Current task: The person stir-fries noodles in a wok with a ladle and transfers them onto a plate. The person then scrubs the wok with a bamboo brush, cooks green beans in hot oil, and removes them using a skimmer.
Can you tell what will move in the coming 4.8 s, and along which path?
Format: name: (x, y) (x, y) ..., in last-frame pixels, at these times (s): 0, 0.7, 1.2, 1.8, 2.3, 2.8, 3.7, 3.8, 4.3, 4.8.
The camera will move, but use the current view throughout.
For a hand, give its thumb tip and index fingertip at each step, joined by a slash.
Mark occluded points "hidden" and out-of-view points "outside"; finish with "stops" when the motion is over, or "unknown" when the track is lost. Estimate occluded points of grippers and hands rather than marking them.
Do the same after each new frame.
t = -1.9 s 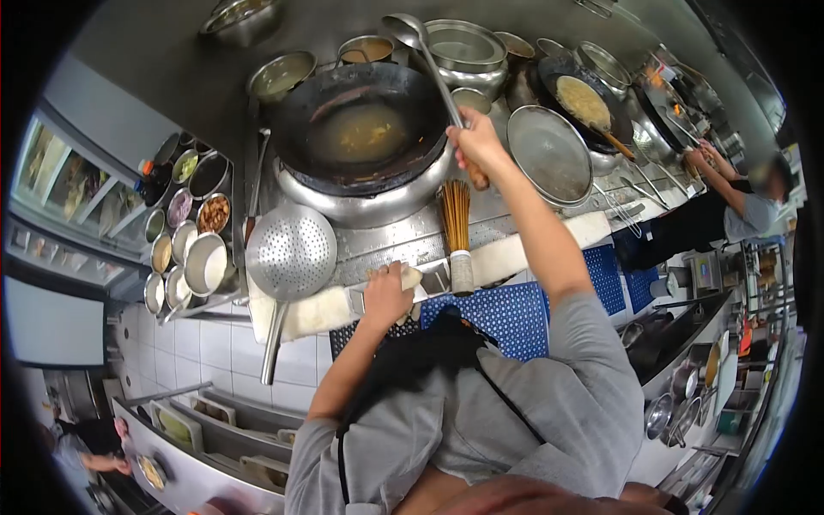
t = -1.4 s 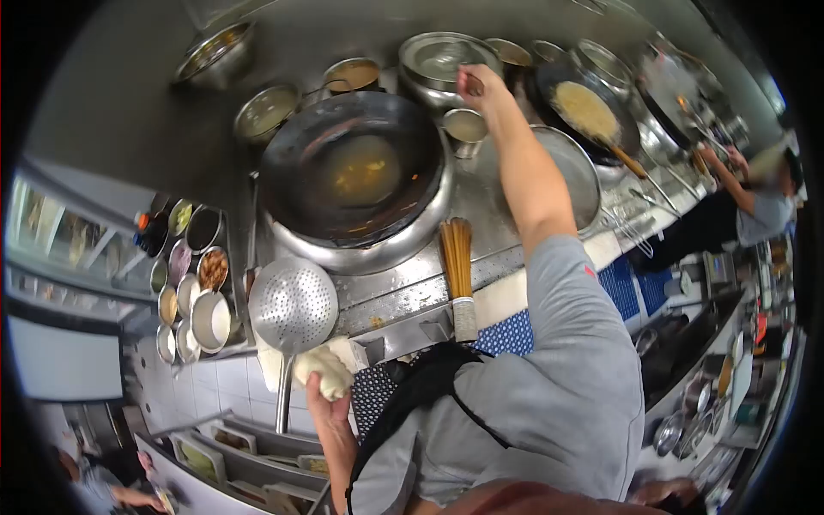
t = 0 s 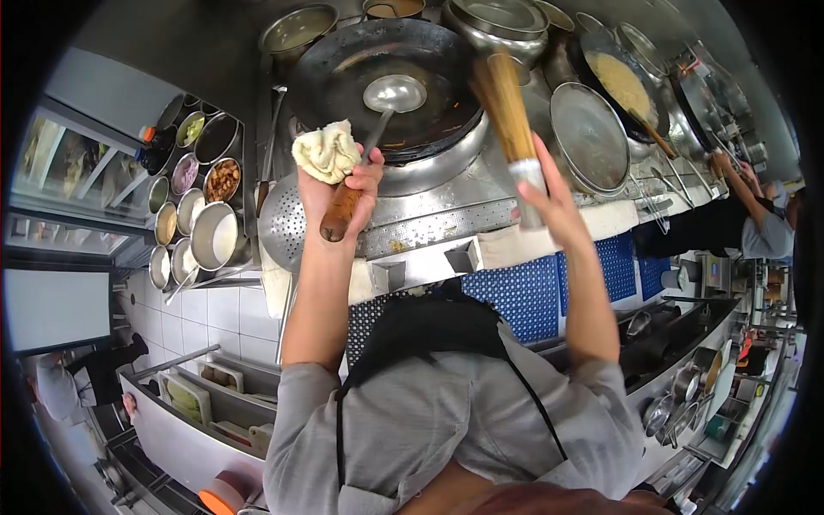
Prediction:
steel ladle with wooden grip: (376, 136) (403, 115) (483, 211) (528, 209) stops
bunched white cloth: (327, 152) (437, 192) (486, 279) (546, 273) (398, 259) (413, 319) (406, 295) (405, 291) (398, 270) (429, 184)
bamboo wok brush: (511, 135) (506, 114) (585, 245) (584, 177) (369, 111) (348, 79) (456, 66) (412, 62) (387, 54) (347, 63)
left hand: (320, 143)/(359, 145) (449, 205)/(420, 178) (495, 292)/(476, 261) (558, 270)/(555, 267) (407, 264)/(410, 237) (423, 325)/(420, 317) (495, 297)/(494, 294) (491, 300)/(489, 296) (415, 283)/(403, 259) (427, 197)/(420, 169)
right hand: (516, 187)/(526, 144) (524, 171)/(534, 141) (577, 291)/(595, 272) (574, 252)/(598, 220) (394, 120)/(387, 99) (365, 101)/(366, 85) (481, 76)/(463, 61) (442, 76)/(429, 62) (411, 73)/(409, 58) (346, 95)/(350, 76)

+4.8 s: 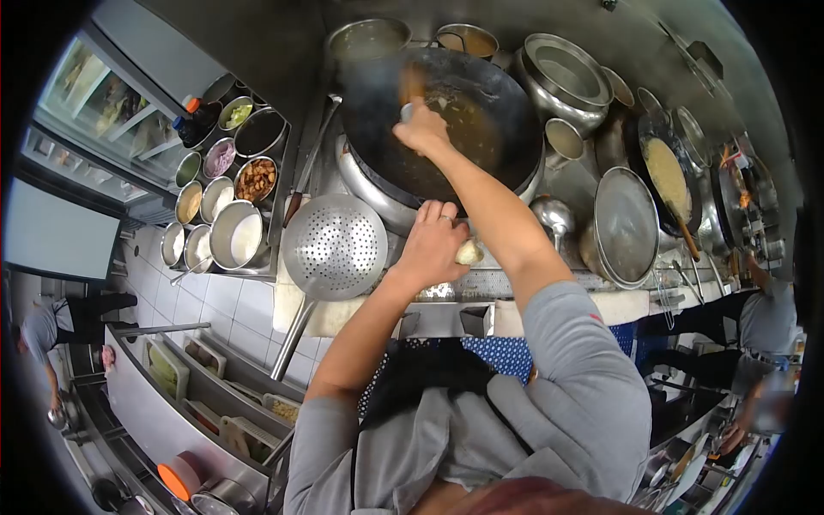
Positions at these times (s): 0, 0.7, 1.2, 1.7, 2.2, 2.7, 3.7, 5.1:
bunched white cloth: (466, 250) (468, 247) (486, 237) (476, 235) (470, 238) (473, 231) (469, 242) (468, 243)
bamboo wok brush: (412, 95) (424, 96) (517, 112) (504, 124) (475, 142) (450, 155) (416, 104) (389, 109)
left hand: (461, 262)/(461, 232) (466, 259)/(464, 230) (488, 247)/(481, 227) (478, 246)/(471, 228) (479, 246)/(469, 227) (478, 247)/(466, 228) (470, 253)/(465, 231) (469, 255)/(469, 225)
right hand: (404, 132)/(413, 111) (427, 128)/(429, 112) (523, 148)/(526, 138) (506, 154)/(507, 141) (487, 173)/(485, 158) (472, 186)/(471, 173) (409, 140)/(418, 125) (384, 140)/(396, 128)

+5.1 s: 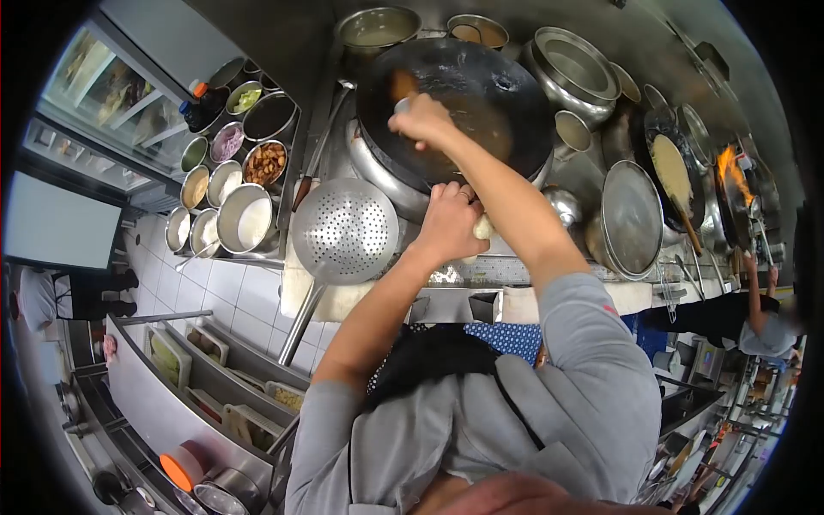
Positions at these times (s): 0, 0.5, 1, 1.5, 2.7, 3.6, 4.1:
bunched white cloth: (482, 228) (485, 225) (486, 221) (486, 220) (488, 222) (453, 200) (452, 198)
bamboo wok brush: (404, 94) (447, 152) (456, 88) (470, 78) (523, 105) (424, 114) (465, 79)
left hand: (482, 239)/(482, 211) (485, 237)/(479, 213) (487, 230)/(479, 210) (486, 231)/(479, 212) (495, 227)/(485, 212) (442, 174)/(454, 187) (453, 179)/(453, 180)
right hand: (399, 124)/(410, 114) (502, 185)/(473, 149) (478, 112)/(477, 100) (495, 103)/(493, 89) (541, 134)/(540, 123) (452, 147)/(453, 132) (487, 97)/(487, 83)

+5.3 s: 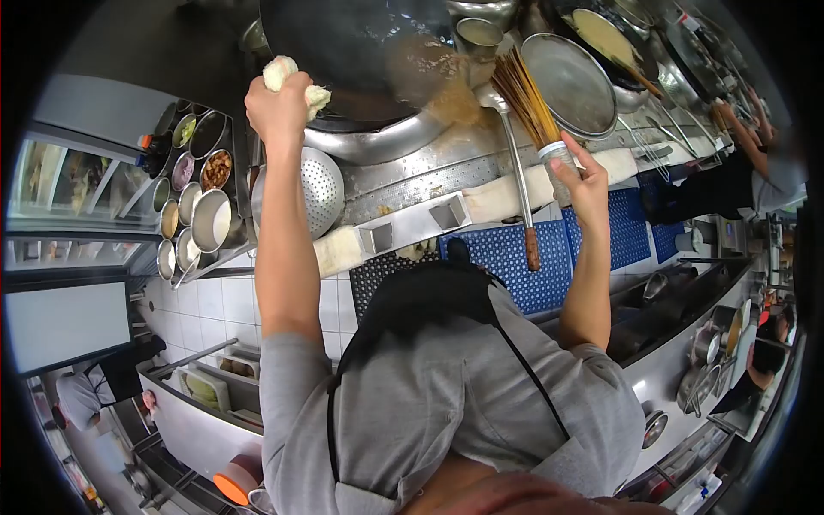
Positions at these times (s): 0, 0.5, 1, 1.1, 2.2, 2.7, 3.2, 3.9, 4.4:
bunched white cloth: (295, 85) (287, 143) (309, 146) (329, 132) (447, 273) (488, 315) (488, 271) (468, 294) (467, 281)
bamboo wok brush: (536, 122) (538, 134) (478, 157) stops
large black wok: (357, 49) (350, 63) (350, 70) (355, 63) (395, 51) stops
mesh skimmer with wooden handle: (618, 54) (618, 54) (618, 54) (618, 54) (618, 54) (625, 42) (638, 46) (619, 42) (627, 44)
green beans: hidden hidden hidden hidden hidden (629, 51) (645, 39) (629, 37) (638, 41)
left hand: (301, 79)/(289, 78) (296, 137)/(277, 129) (311, 132)/(312, 133) (327, 119)/(328, 121) (454, 264)/(451, 262) (494, 308)/(490, 311) (498, 269)/(494, 273) (480, 292)/(474, 295) (480, 281)/(473, 284)
right hand: (552, 161)/(560, 138) (540, 173)/(553, 150) (482, 196)/(494, 177) (509, 199)/(518, 181) (665, 104)/(655, 108) (647, 61)/(645, 61) (671, 80)/(665, 81) (646, 67)/(643, 67) (650, 60)/(645, 58)

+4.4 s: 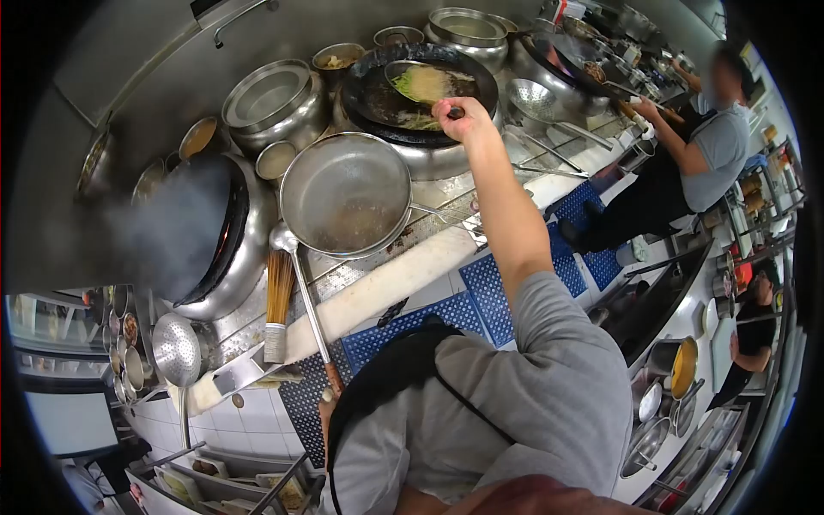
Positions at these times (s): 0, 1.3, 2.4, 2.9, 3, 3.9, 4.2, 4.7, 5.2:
bunched white cloth: (327, 397) (335, 397) (335, 398) (336, 397) (336, 397) (343, 400) (350, 408) (380, 451) (319, 400)
mesh skimmer with wooden handle: (426, 90) (448, 105) (415, 89) (420, 87) (419, 95) (378, 67) (289, 74) (263, 98) (259, 103)
green beans: (421, 85) (423, 108) (403, 81) (410, 75) (412, 87) (365, 61) (285, 71) (263, 90) (255, 95)
left hand: (338, 395)/(336, 397) (342, 386)/(344, 393) (344, 395)/(343, 398) (344, 395)/(342, 399) (344, 394)/(341, 398) (345, 388)/(343, 397) (355, 401)/(351, 405) (382, 441)/(381, 447) (320, 396)/(316, 396)
right hand: (444, 100)/(439, 100) (512, 118)/(512, 125) (445, 118)/(444, 124) (456, 125)/(454, 129) (456, 123)/(454, 129) (417, 95)/(415, 99) (307, 87)/(306, 92) (266, 112)/(263, 121) (275, 243)/(277, 253)

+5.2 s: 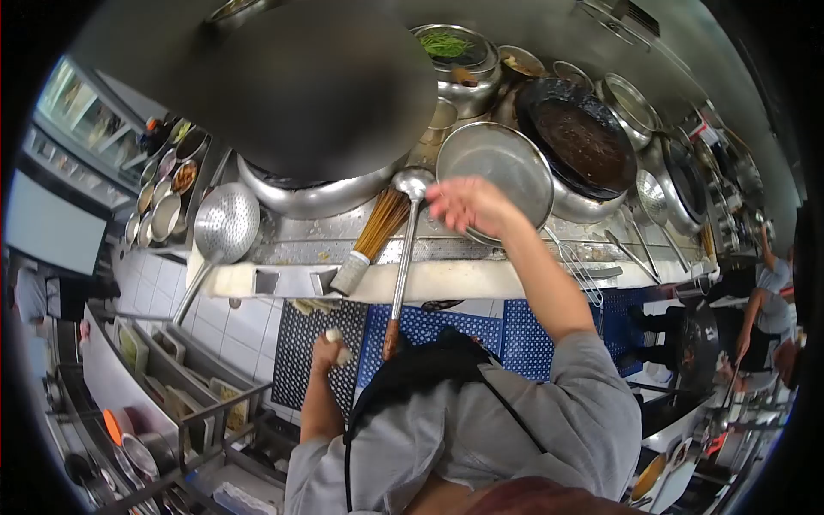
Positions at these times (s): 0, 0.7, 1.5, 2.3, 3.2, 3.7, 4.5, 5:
steel ladle with wooden grip: (406, 251) (396, 249) (314, 228) stops
bunched white cloth: (337, 346) (336, 339) (297, 188) (308, 196) (310, 276) (293, 271) stops
bamboo wok brush: (373, 239) (373, 239) (380, 244) (277, 113) (321, 101) (394, 83) (373, 239) (373, 239)
large black wok: (315, 129) (315, 129) (299, 124) (303, 125) (314, 127) stops
mesh skimmer with wooden handle: (451, 55) (451, 55) (451, 55) (451, 55) (451, 55) (451, 55) (472, 73) (443, 49)
left hand: (342, 343)/(335, 341) (341, 341)/(333, 335) (280, 195)/(270, 178) (284, 196)/(275, 178) (289, 285)/(280, 255) (271, 272)/(260, 245) (199, 306)/(184, 290) (210, 316)/(208, 315)
right hand: (444, 187)/(436, 196) (389, 299)/(403, 260) (360, 260)/(385, 232) (277, 125)/(287, 110) (320, 110)/(332, 101) (380, 119)/(405, 101) (479, 76)/(473, 88) (447, 55)/(446, 57)

